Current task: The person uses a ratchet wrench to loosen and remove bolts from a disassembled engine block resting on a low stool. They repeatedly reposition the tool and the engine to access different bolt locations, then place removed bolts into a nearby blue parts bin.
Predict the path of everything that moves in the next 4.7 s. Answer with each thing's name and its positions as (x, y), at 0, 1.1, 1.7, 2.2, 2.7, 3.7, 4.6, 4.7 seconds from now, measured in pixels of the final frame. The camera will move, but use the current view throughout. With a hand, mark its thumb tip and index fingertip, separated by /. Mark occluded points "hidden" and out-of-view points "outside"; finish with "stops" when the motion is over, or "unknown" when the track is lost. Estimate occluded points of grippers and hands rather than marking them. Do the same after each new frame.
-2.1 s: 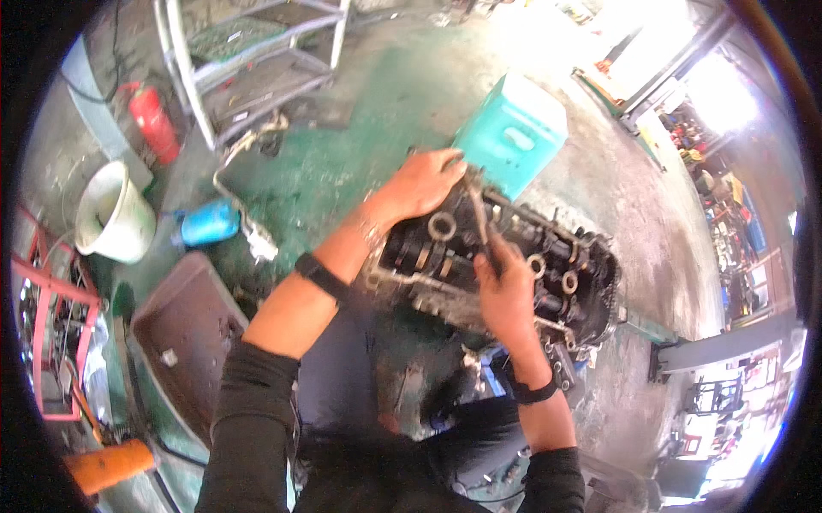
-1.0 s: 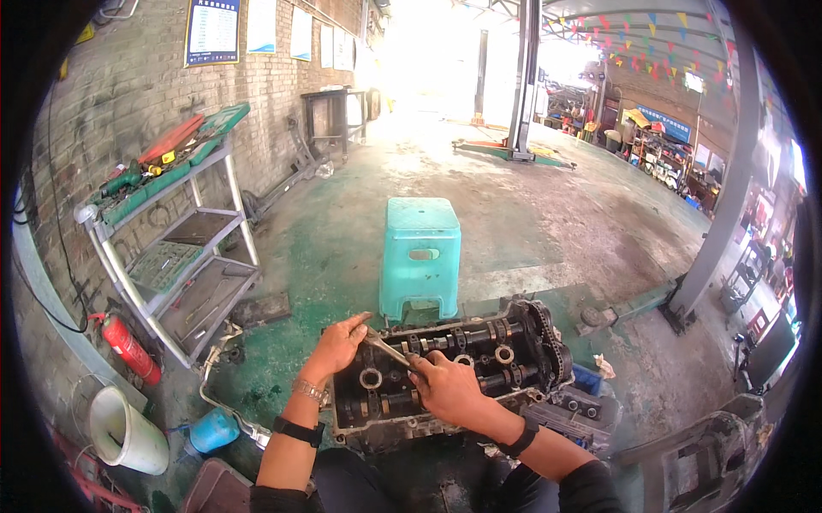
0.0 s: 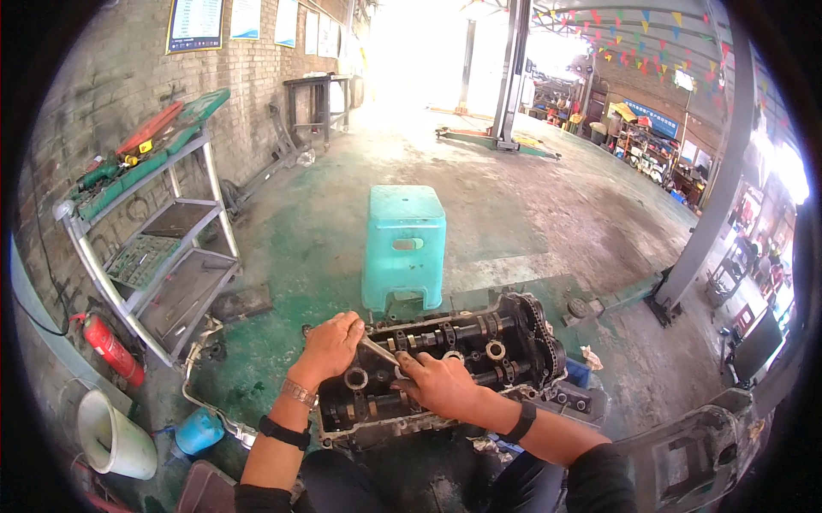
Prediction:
ratchet wrench with black handle: (389, 358) (376, 305) (333, 301) (409, 311) (397, 341) (377, 362) (396, 327) (396, 322)
left hand: (359, 323)/(355, 328) (360, 326)/(347, 332) (363, 353)/(343, 342) (344, 345)/(342, 323) (338, 324)/(339, 324) (352, 322)/(348, 319) (360, 321)/(358, 319) (360, 322)/(358, 321)
right hand: (397, 387)/(400, 356) (397, 296)/(389, 289) (327, 284)/(315, 276) (430, 331)/(453, 320) (411, 359)/(426, 349) (384, 400)/(387, 362) (432, 341)/(417, 318) (432, 332)/(418, 312)

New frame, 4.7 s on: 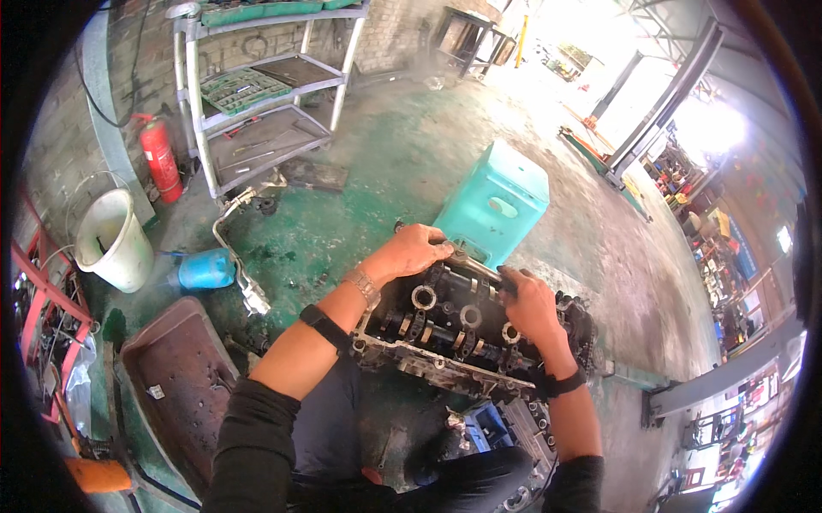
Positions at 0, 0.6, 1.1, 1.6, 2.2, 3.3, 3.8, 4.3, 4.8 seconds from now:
ratchet wrench with black handle: (480, 268) (476, 224) (448, 208) (485, 241) (492, 276) (464, 308) (485, 277) (464, 233) (490, 281)
left hand: (453, 249)/(446, 247) (455, 257)/(442, 249) (455, 266)/(441, 258) (438, 276)/(443, 255) (422, 263)/(442, 250) (449, 260)/(445, 258) (447, 262)/(446, 255) (440, 247)/(437, 256) (440, 234)/(431, 254)
right hand: (505, 295)/(503, 271) (491, 218)/(482, 205) (453, 207)/(439, 188) (491, 235)/(504, 228) (492, 295)/(516, 294) (468, 342)/(474, 315) (507, 289)/(500, 275) (476, 219)/(468, 213) (505, 299)/(517, 290)

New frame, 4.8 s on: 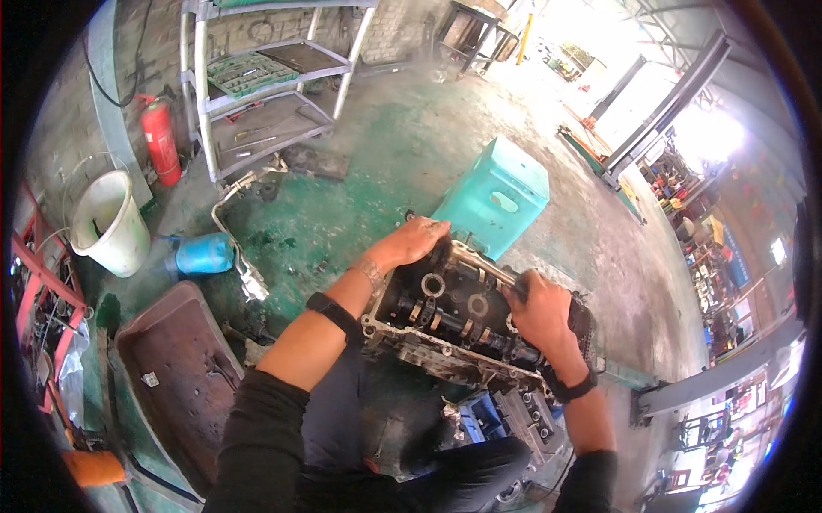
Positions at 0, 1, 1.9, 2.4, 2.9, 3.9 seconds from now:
ratchet wrench with black handle: (496, 272) (472, 300) (496, 261) (474, 227) (513, 284) (462, 304)
left hand: (448, 224)/(438, 243) (457, 253)/(451, 247) (456, 239)/(448, 242) (451, 238)/(446, 244) (451, 235)/(446, 239) (459, 251)/(449, 246)
right hand: (510, 290)/(522, 282) (468, 334)/(484, 317) (514, 270)/(507, 256) (491, 208)/(487, 205) (515, 306)/(527, 303) (452, 335)/(470, 317)

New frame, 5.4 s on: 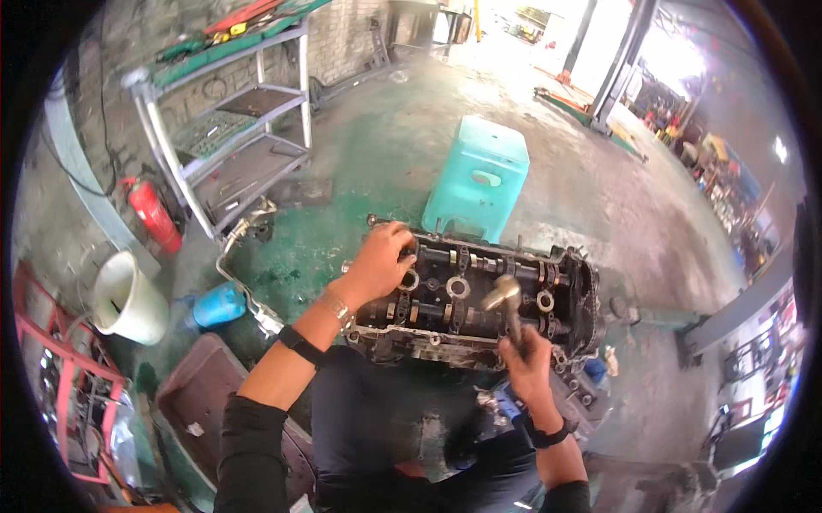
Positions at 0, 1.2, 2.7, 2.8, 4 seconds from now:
ratchet wrench with black handle: (514, 321) (487, 357) (442, 289) (442, 288) (470, 249)
left hand: (413, 256)/(409, 244) (380, 248)/(376, 244) (421, 229)/(417, 245) (422, 230)/(419, 246) (425, 236)/(418, 249)
right hand: (499, 339)/(510, 346) (488, 373)/(497, 371) (439, 321)/(452, 310) (440, 322)/(452, 310) (488, 276)/(481, 253)

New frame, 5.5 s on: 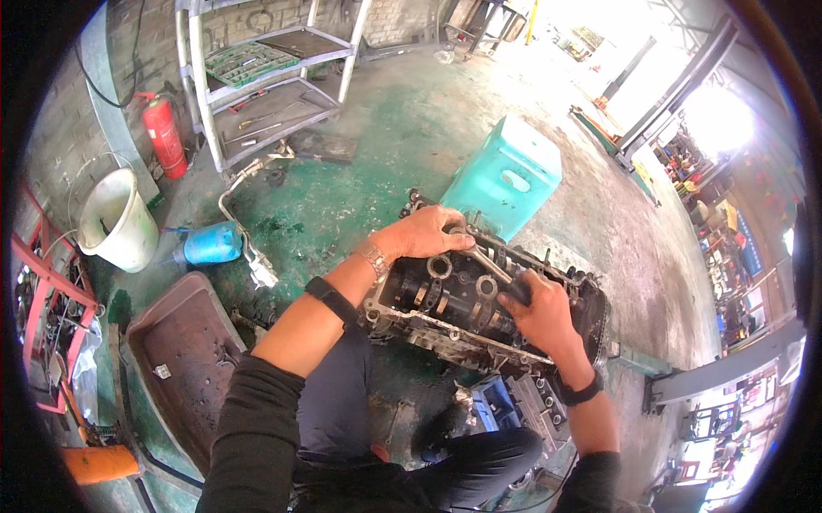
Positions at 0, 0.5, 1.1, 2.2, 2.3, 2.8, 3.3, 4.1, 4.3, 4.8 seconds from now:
ratchet wrench with black handle: (496, 271) (495, 280) (489, 210) (412, 257) (426, 271) (486, 285) (491, 216) (409, 258) (440, 279) (497, 273)
left hand: (470, 240)/(463, 229) (468, 244)/(464, 235) (470, 239)/(458, 233) (306, 218)/(312, 218) (329, 210)/(331, 210) (467, 232)/(455, 231) (461, 235)/(453, 226) (299, 193)/(304, 195) (345, 200)/(347, 200) (464, 235)/(461, 229)
right hand: (503, 298)/(519, 284) (509, 312)/(515, 281) (512, 199)/(504, 181) (360, 301)/(348, 287) (380, 332)/(369, 321) (508, 331)/(510, 319) (503, 202)/(508, 204) (351, 303)/(346, 291) (407, 355)/(406, 345) (525, 306)/(533, 294)

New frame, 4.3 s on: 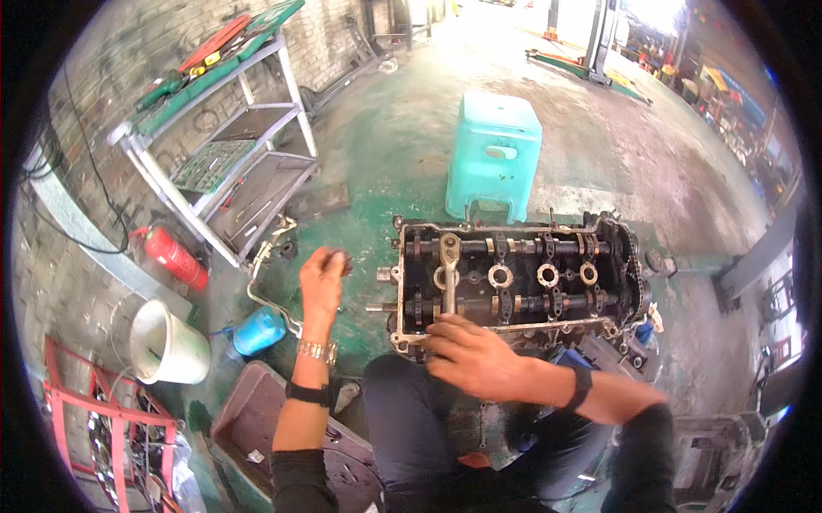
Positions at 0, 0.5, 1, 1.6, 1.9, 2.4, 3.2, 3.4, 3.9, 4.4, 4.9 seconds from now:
ratchet wrench with black handle: (450, 290) (506, 257) (467, 209) (416, 281) (470, 287) (505, 234) (426, 274) (458, 281) (511, 267) (499, 270) (491, 257)
left hand: (341, 253)/(345, 252) (457, 237)/(455, 232) (454, 264)/(448, 240) (336, 307)/(339, 296) (377, 260)/(380, 249) (454, 239)/(453, 233) (371, 304)/(375, 288) (364, 288)/(371, 278) (450, 251)/(455, 221) (457, 257)/(457, 234) (444, 258)/(445, 238)
right hand: (446, 370)/(441, 363) (547, 277)/(552, 261) (461, 183)/(473, 179) (374, 340)/(366, 329) (484, 358)/(480, 352) (550, 227)/(550, 219) (393, 327)/(374, 318) (463, 357)/(455, 351) (538, 312)/(542, 293) (521, 316)/(520, 276) (511, 277)/(515, 262)

